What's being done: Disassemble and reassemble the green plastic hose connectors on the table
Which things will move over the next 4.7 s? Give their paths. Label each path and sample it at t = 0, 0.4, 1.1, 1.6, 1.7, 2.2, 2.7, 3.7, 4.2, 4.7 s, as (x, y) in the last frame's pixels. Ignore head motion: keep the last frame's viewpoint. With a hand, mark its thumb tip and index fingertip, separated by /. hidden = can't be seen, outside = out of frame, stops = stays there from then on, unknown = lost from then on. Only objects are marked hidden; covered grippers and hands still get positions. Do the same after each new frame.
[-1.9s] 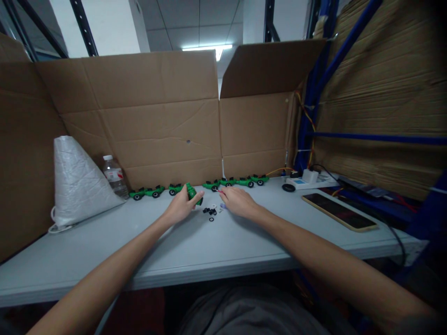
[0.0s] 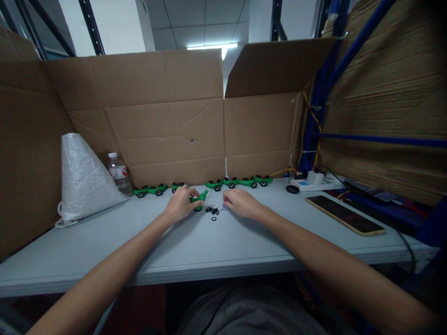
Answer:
green three-way hose connector: (200, 199) (200, 202) (201, 201) (201, 201) (201, 201) (201, 201) (200, 199) (196, 201) (191, 195) (198, 195)
left hand: (204, 202)/(199, 198) (202, 193)/(200, 194) (199, 190)/(199, 193) (202, 193)/(200, 196) (202, 193)/(199, 195) (204, 196)/(201, 196) (204, 201)/(201, 195) (202, 205)/(193, 191) (199, 198)/(191, 187) (202, 187)/(192, 188)

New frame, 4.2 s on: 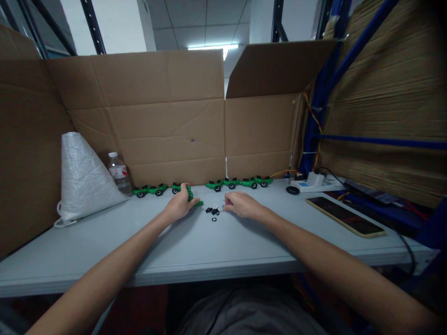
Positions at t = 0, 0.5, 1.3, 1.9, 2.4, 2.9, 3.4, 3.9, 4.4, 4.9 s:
green three-way hose connector: (191, 195) (198, 195) (203, 188) (203, 194) (203, 197) (212, 201) (210, 199) (209, 197) (209, 195) (208, 193)
black round connector cap: hidden (196, 203) (211, 194) hidden hidden hidden hidden hidden hidden hidden
left hand: (199, 199)/(190, 188) (202, 187)/(192, 188) (208, 194)/(205, 190) (213, 193)/(210, 203) (212, 193)/(214, 204) (220, 207)/(217, 201) (222, 200)/(210, 210) (222, 196)/(212, 217) (223, 196)/(214, 214) (219, 193)/(213, 213)
right hand: (225, 209)/(228, 207) (224, 205)/(228, 205) (213, 196)/(213, 198) (212, 190)/(214, 194) (214, 191)/(215, 196) unknown

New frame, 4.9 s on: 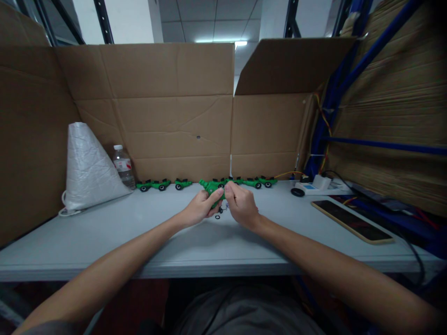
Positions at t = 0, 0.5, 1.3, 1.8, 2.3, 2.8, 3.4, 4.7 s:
green three-way hose connector: (213, 190) (205, 188) (204, 188) (204, 190) (203, 189) (195, 182) (192, 181) (199, 184)
black round connector cap: hidden (216, 187) (216, 188) (216, 191) (217, 190) (224, 190) (228, 195) (222, 222)
thin red hand tool: (256, 209) (256, 209) hidden hidden hidden hidden hidden (230, 200)
left hand: (225, 191)/(217, 210) (213, 182)/(208, 203) (213, 185)/(205, 204) (214, 187)/(206, 204) (214, 187)/(207, 203) (204, 176)/(204, 191) (204, 176)/(202, 182) (205, 175)/(204, 188)
right hand: (226, 188)/(227, 200) (217, 193)/(216, 185) (214, 195)/(215, 190) (214, 196)/(214, 191) (214, 196)/(215, 190) (218, 192)/(222, 188) (218, 195)/(223, 199) (229, 193)/(233, 193)

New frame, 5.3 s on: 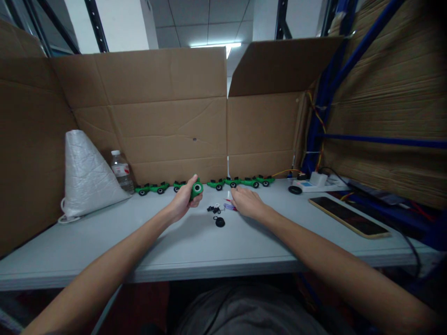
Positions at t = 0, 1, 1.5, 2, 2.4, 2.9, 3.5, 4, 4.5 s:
green three-way hose connector: (196, 189) (201, 192) (202, 195) (202, 196) (199, 190) stops
thin red hand tool: (228, 199) (212, 195) (211, 199) (211, 200) (211, 200) (214, 199) (215, 198) (217, 196) (217, 195)
left hand: (200, 176)/(196, 192) (205, 180)/(205, 195) (209, 185)/(204, 199) (208, 184)/(203, 200) (210, 190)/(202, 195) stops
right hand: (232, 200)/(233, 197) (215, 196)/(219, 202) (211, 200)/(217, 206) (210, 201)/(217, 209) (212, 200)/(220, 209) (214, 200)/(221, 207) (215, 199)/(222, 206) (218, 196)/(224, 204) (218, 196)/(225, 204)

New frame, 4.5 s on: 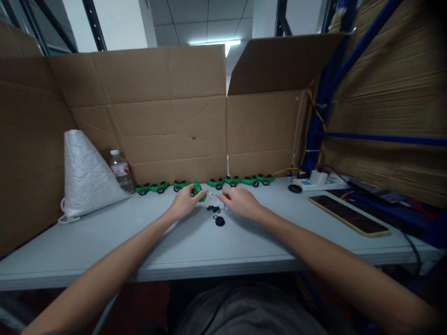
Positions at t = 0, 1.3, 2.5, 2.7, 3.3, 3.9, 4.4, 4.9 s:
green three-way hose connector: (198, 191) (199, 197) (199, 204) (199, 204) (199, 204) (199, 204) (201, 203) (200, 199)
thin red hand tool: (217, 195) (231, 196) (241, 203) (241, 203) (241, 203) (241, 203) hidden hidden
left hand: (208, 190)/(200, 197) (205, 199)/(196, 198) (185, 197)/(186, 197) (185, 198)/(187, 198) (185, 198)/(187, 198) (202, 192)/(201, 192) (206, 213)/(201, 203) (206, 207)/(200, 199)
right hand: (219, 195)/(226, 203) (239, 198)/(235, 198) (235, 193)/(239, 197) (235, 195)/(238, 198) (235, 195)/(238, 198) (235, 195)/(237, 198) (224, 198)/(224, 198) (215, 210)/(213, 206)

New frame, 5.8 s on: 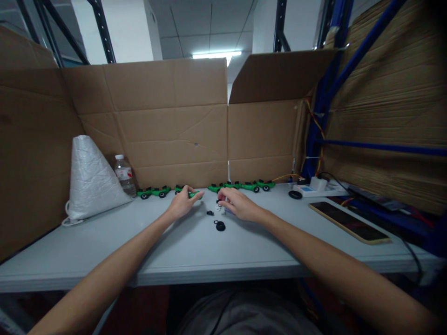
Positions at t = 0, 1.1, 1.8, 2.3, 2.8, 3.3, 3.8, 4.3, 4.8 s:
green three-way hose connector: (191, 194) (201, 188) (206, 188) (209, 191) (209, 192) (207, 191) (207, 191) (209, 186) (213, 189)
small black connector insert: (219, 201) (222, 193) (220, 191) (220, 193) stops
left hand: (203, 192)/(195, 194) (205, 188)/(203, 189) (207, 192)/(205, 186) (209, 194)/(205, 186) (209, 193)/(208, 187) (208, 191)/(208, 187) (207, 191)/(206, 185) (209, 192)/(209, 185) (213, 199)/(215, 191)
right hand: (220, 204)/(220, 203) (222, 197)/(220, 195) (222, 195)/(218, 191) (220, 196)/(218, 193) (220, 196)/(216, 192) (220, 196)/(216, 187) (218, 197)/(215, 188) (220, 190)/(219, 189) (219, 194)/(222, 193)

